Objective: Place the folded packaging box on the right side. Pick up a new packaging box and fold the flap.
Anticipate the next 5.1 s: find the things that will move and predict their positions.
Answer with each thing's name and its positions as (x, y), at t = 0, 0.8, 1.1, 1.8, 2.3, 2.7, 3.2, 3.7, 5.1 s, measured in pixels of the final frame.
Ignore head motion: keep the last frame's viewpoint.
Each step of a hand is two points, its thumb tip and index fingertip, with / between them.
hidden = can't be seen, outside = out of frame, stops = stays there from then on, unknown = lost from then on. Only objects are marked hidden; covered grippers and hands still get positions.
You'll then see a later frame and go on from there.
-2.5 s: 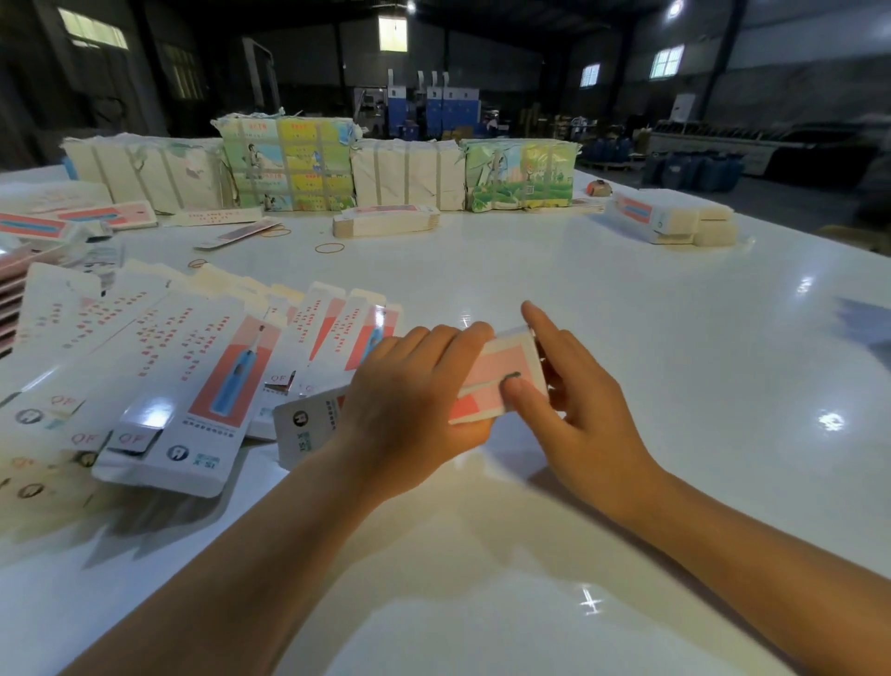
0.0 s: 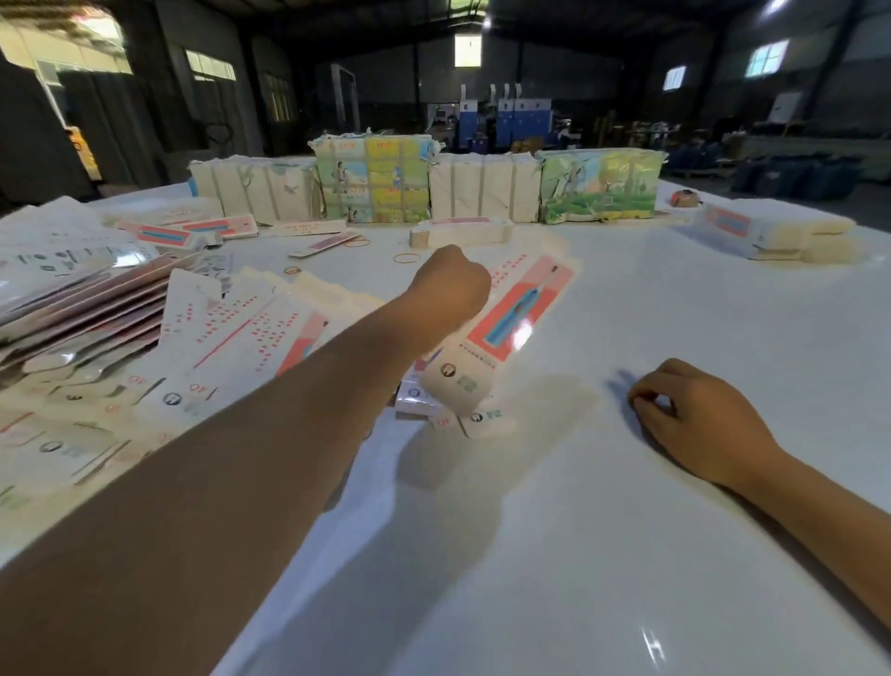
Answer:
white and pink toothbrush box: (501, 321) (537, 448) (553, 425) (537, 396) (544, 402) (545, 394) (560, 402) (556, 404) outside
left hand: (465, 275)/(468, 279) (525, 385)/(514, 398) (589, 456)/(554, 364) (579, 424)/(534, 378) (577, 429)/(541, 373) (586, 419)/(542, 368) (592, 417)/(550, 358) (589, 430)/(549, 355) (564, 460)/(561, 441)
right hand: (639, 397)/(636, 412) (650, 388)/(619, 380) (661, 384)/(631, 367) (634, 371)/(611, 379) (640, 371)/(615, 364) (640, 350)/(686, 290) (640, 346)/(607, 367) (657, 361)/(629, 321) outside

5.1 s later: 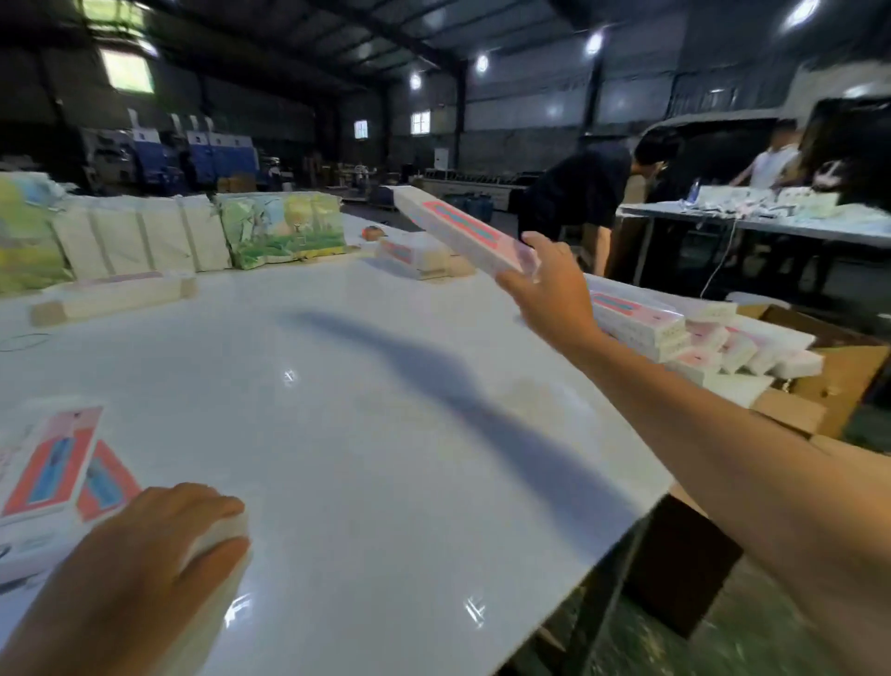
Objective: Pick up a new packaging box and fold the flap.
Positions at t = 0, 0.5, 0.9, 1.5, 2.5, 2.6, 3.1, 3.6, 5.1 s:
white and pink toothbrush box: (469, 236) (562, 339) stops
white and pink toothbrush box: outside outside outside outside (125, 534) (136, 540) (88, 510) (132, 533) (155, 526)
left hand: (239, 539)/(238, 516) (248, 529)/(252, 515) (239, 512)/(246, 498) outside (213, 518)/(207, 480) (223, 571)/(204, 472) (187, 514)/(138, 459) (212, 532)/(172, 487) (235, 527)/(202, 462)
right hand: (499, 269)/(517, 244) (655, 262)/(669, 237) (296, 434)/(286, 437) (294, 473)/(286, 483) (291, 464)/(278, 454) (287, 463)/(272, 455) (334, 398)/(307, 397) (281, 429)/(272, 385) (308, 404)/(253, 437)

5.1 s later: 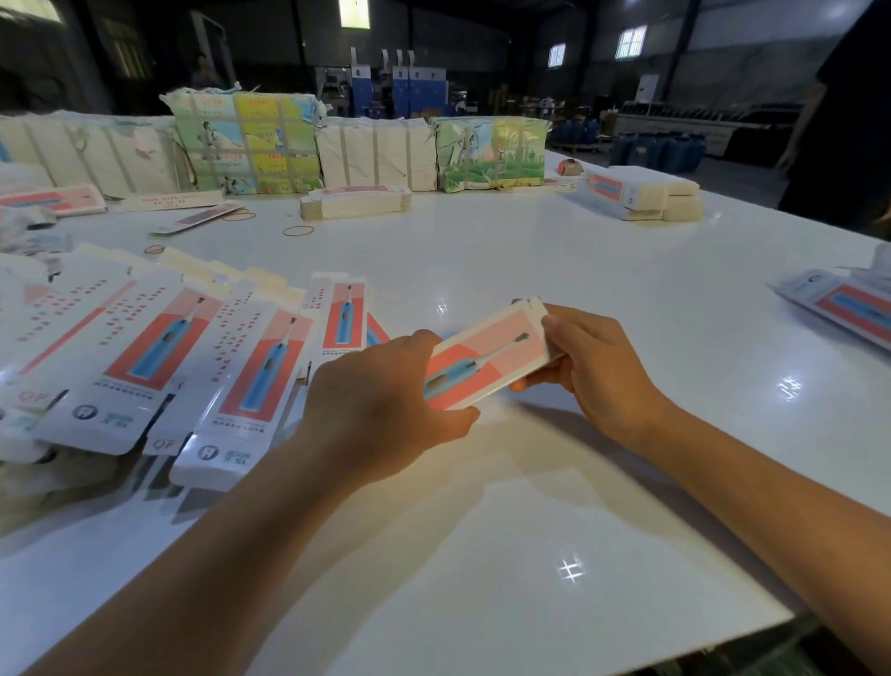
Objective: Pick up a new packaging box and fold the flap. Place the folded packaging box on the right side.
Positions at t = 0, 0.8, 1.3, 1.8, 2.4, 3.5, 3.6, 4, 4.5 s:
white and pink toothbrush box: (443, 379) (437, 368) (448, 340) outside hidden hidden hidden hidden hidden
white and pink toothbrush box: (251, 387) (251, 387) (251, 387) (251, 387) (251, 387) (237, 401) (240, 400) (249, 342) (421, 415)
left hand: (475, 406)/(451, 343) (471, 388)/(437, 346) (448, 390)/(444, 317) (426, 422)/(443, 398) (484, 388)/(484, 381) (276, 374)/(227, 359) (272, 373)/(224, 356) (228, 279)/(239, 275) (469, 452)/(442, 361)
right hand: (545, 314)/(506, 330) (490, 356)/(522, 261) (506, 370)/(498, 303) outside (735, 169)/(708, 162) (504, 360)/(500, 376) (502, 360)/(505, 378) (504, 354)/(501, 370) (510, 379)/(497, 362)

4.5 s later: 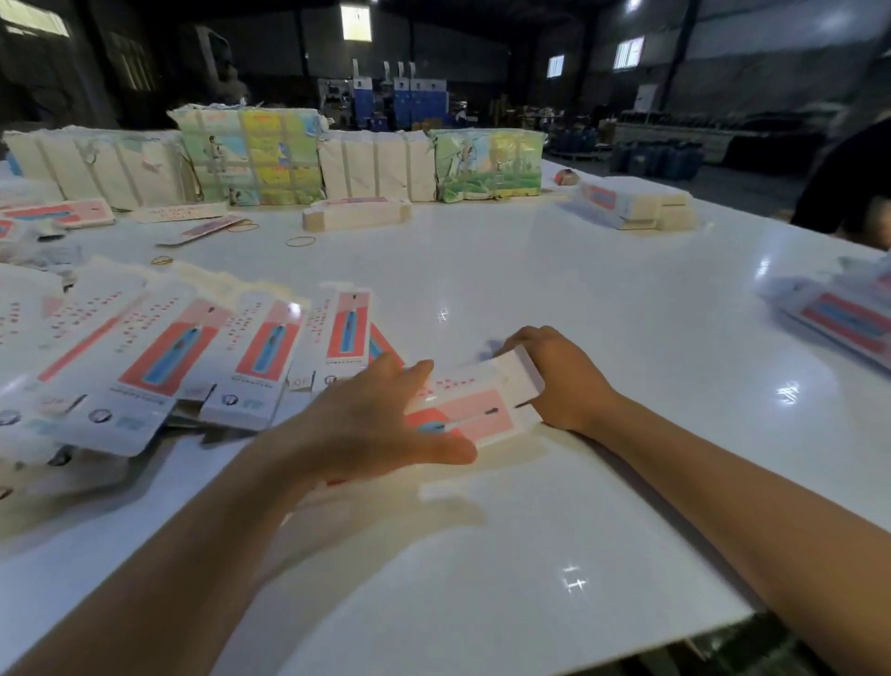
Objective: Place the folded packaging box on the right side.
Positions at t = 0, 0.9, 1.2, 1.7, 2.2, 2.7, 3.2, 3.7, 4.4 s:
white and pink toothbrush box: (418, 418) (398, 366) (420, 385) (437, 388) (434, 393) (431, 399) (425, 381) stops
left hand: (464, 454)/(439, 368) (443, 379)/(407, 348) (464, 399)/(434, 344) (481, 405)/(441, 354) (473, 411)/(437, 358) (475, 418)/(436, 369) (479, 394)/(447, 350) (478, 390)/(443, 340) (480, 391)/(448, 335)
right hand: (505, 384)/(493, 368) (491, 338)/(478, 318) (482, 339)/(468, 317) (508, 326)/(492, 331) (506, 337)/(485, 336) (518, 343)/(498, 328) (503, 319)/(494, 319) (504, 316)/(463, 330) (505, 330)/(484, 358)

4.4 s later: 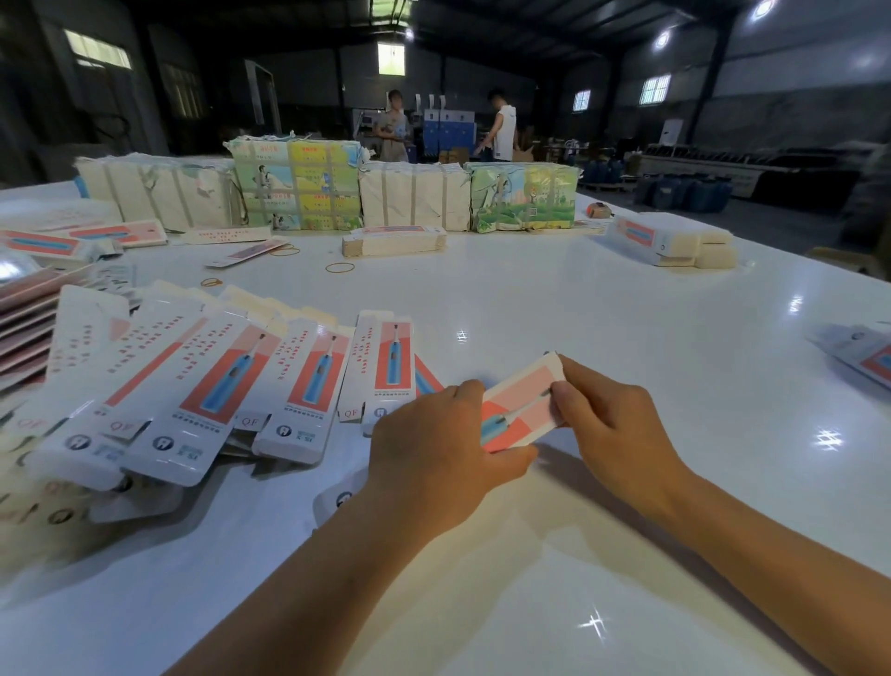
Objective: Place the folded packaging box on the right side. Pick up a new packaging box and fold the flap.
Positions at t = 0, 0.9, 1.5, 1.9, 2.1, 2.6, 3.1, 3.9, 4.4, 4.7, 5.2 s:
white and pink toothbrush box: (487, 426) (472, 429) outside outside hidden hidden hidden hidden hidden hidden hidden
white and pink toothbrush box: (384, 364) (384, 364) (384, 364) (384, 364) (384, 364) (384, 364) (386, 367) (482, 356) (483, 416) (481, 421) (468, 401)
left hand: (534, 438)/(499, 376) (512, 450)/(481, 378) unknown
right hand: (560, 376)/(539, 405) (534, 436)/(518, 342) outside outside outside (560, 402)/(555, 416) (562, 405)/(553, 415) (559, 400)/(558, 414) (595, 369)/(577, 378) (576, 383)/(590, 416) (607, 349)/(601, 372)

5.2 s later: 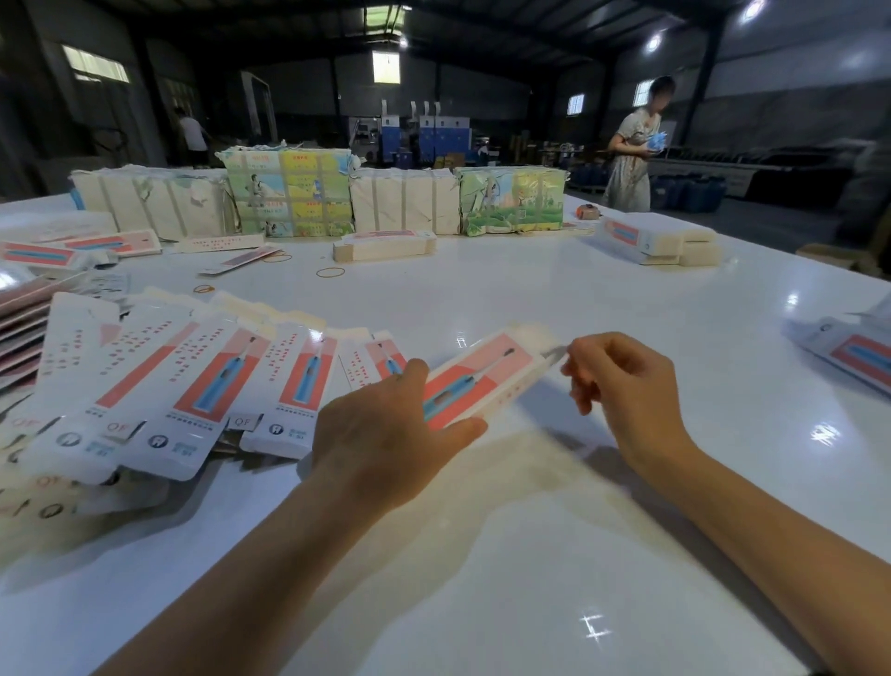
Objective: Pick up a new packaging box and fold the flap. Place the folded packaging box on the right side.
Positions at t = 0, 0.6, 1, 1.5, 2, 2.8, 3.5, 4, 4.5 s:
white and pink toothbrush box: (445, 396) (455, 415) (460, 419) (474, 419) (470, 414) (473, 428) (441, 417) outside hidden
left hand: (477, 428)/(431, 386) (492, 448)/(445, 399) (495, 455)/(453, 401) (510, 454)/(471, 394) (504, 445)/(463, 383) (510, 455)/(469, 393) (475, 457)/(443, 392) unknown
right hand: (575, 343)/(568, 365) (535, 366)/(542, 325) (536, 374)/(525, 390) (539, 355)/(529, 375) (556, 361)/(525, 355) (549, 375)/(545, 403) (511, 425)/(495, 334) outside outside

